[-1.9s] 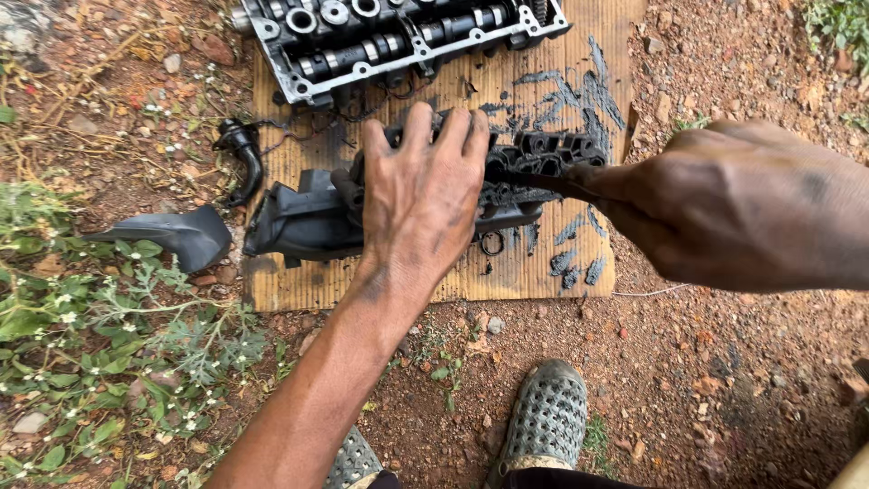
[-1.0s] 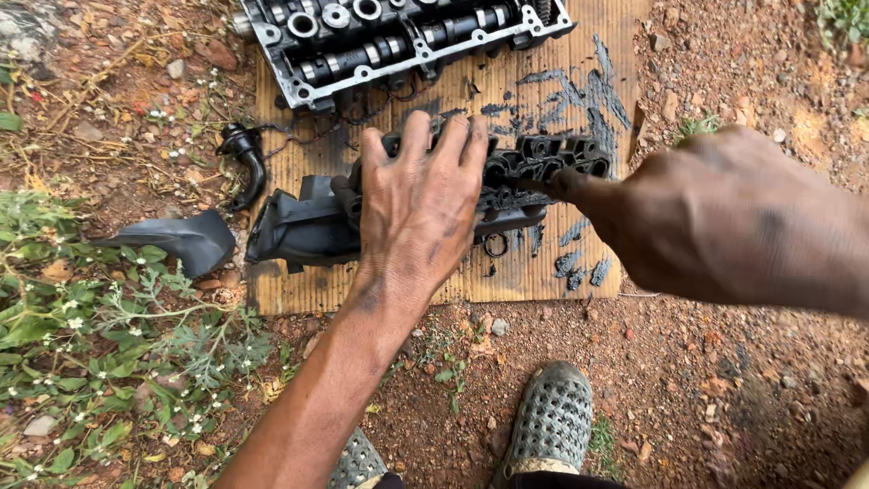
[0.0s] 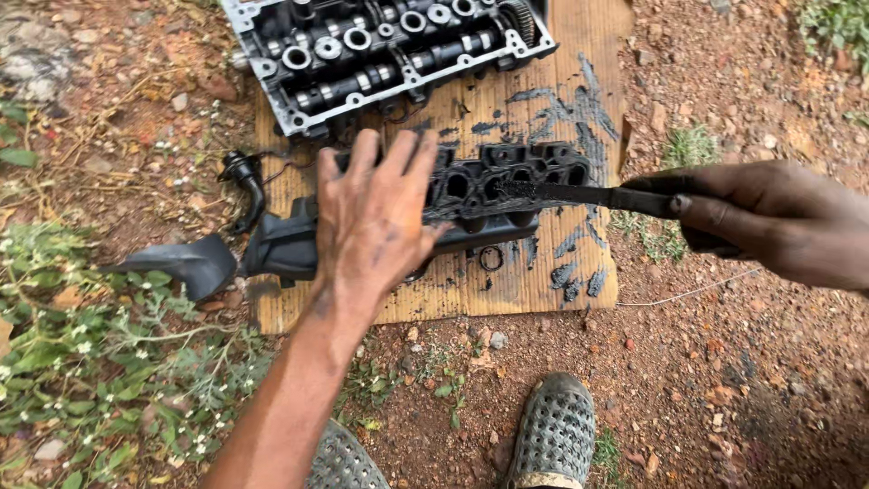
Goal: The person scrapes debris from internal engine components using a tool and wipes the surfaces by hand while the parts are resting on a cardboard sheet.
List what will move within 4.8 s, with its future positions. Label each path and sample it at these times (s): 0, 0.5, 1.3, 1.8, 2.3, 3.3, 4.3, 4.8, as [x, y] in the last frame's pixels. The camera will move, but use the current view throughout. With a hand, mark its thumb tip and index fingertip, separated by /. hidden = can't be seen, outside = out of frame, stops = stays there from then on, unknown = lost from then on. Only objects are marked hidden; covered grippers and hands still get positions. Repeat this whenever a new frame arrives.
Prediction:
black plastic intake manifold: [394, 224] [437, 208] [429, 208] [415, 213] [375, 220] [408, 221] [161, 224] [32, 225]
black-handled scraping knife: [618, 200] [618, 241] [576, 259] [627, 214] [466, 166] [674, 161] [546, 236] [531, 228]
left hand: [448, 234]/[426, 130] [422, 227]/[383, 127] [423, 223]/[382, 129] [421, 219]/[384, 123] [424, 222]/[392, 127] [374, 252]/[321, 144] unknown
right hand: [680, 218]/[646, 199] [629, 275]/[620, 247] [599, 277]/[579, 289] [675, 255]/[660, 244] [505, 168]/[482, 155] [709, 189]/[695, 212] [550, 268]/[539, 279] [549, 248]/[544, 243]

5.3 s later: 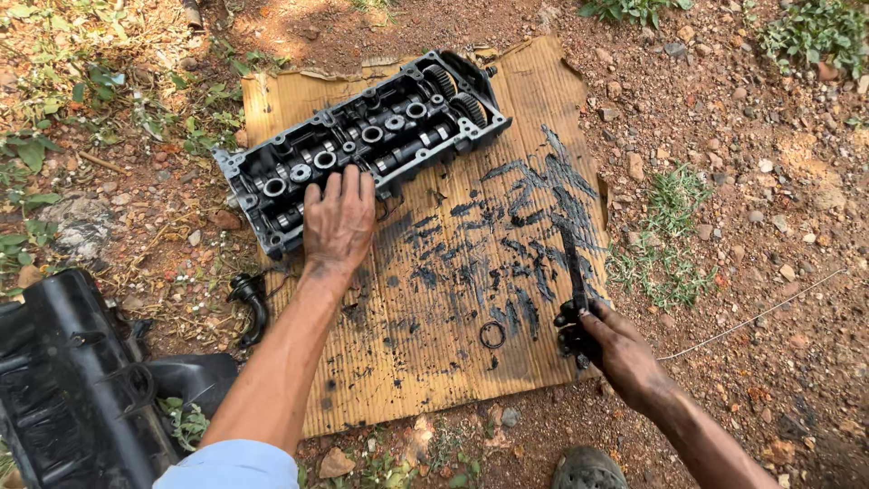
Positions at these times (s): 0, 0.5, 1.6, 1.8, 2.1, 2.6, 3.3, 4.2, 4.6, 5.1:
metal camshaft cover with hose: [360, 152] [439, 245] [385, 238] [383, 242] [369, 250] [378, 248] [378, 248] [403, 225] [407, 245] [400, 245]
black-handled scraping knife: [576, 283] [605, 281] [566, 306] [559, 311] [560, 304] [506, 335] [413, 246] [467, 197] [464, 212] [434, 233]
thin looped rubber gasket: [383, 211] [383, 211] [383, 211] [383, 211] [383, 211] [376, 369] [390, 386] [155, 383] stops
left hand: [354, 192]/[355, 192] [419, 304]/[388, 266] [352, 261]/[319, 220] [350, 264]/[310, 222] [341, 272]/[293, 225] [400, 379]/[361, 369] [367, 403]/[379, 398] [400, 282]/[336, 211] [403, 284]/[341, 220] [400, 289]/[335, 225]
right hand: [590, 319]/[572, 308] [611, 319]/[596, 296] [582, 319]/[563, 311] [571, 317]/[551, 304] [578, 310]/[558, 297] [515, 350]/[504, 342] [411, 248]/[412, 248] [477, 196]/[461, 188] [480, 216]/[466, 204] [458, 231]/[448, 227]

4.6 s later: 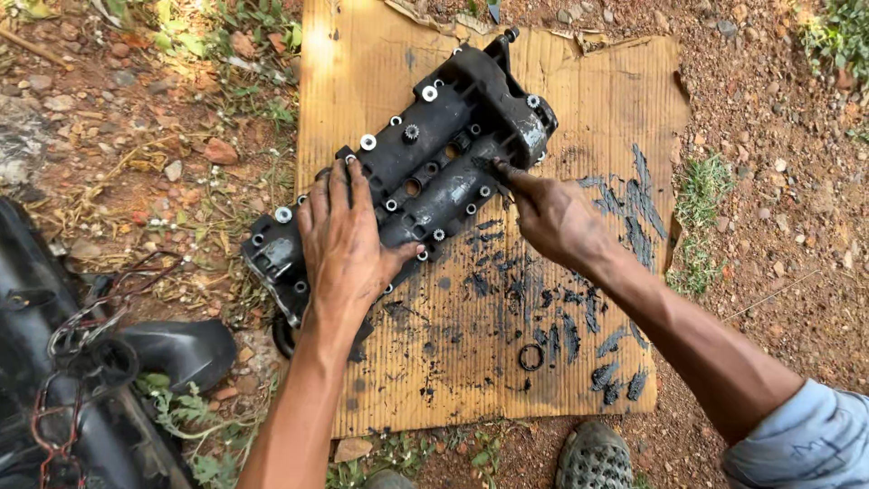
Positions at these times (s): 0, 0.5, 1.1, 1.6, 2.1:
metal camshaft cover with hose: [405, 187] [400, 187] [380, 208] [375, 187] [370, 166]
black-handled scraping knife: [502, 173] [462, 194] [442, 194] [402, 215] [408, 208]
left hand: [416, 250]/[347, 158] [412, 256]/[338, 164] [389, 268]/[310, 182] [373, 261]/[289, 182] [301, 190]/[281, 169]
right hand: [524, 184]/[504, 161] [496, 198]/[478, 187] [451, 203]/[433, 190] [430, 200]/[410, 186] [427, 198]/[407, 183]

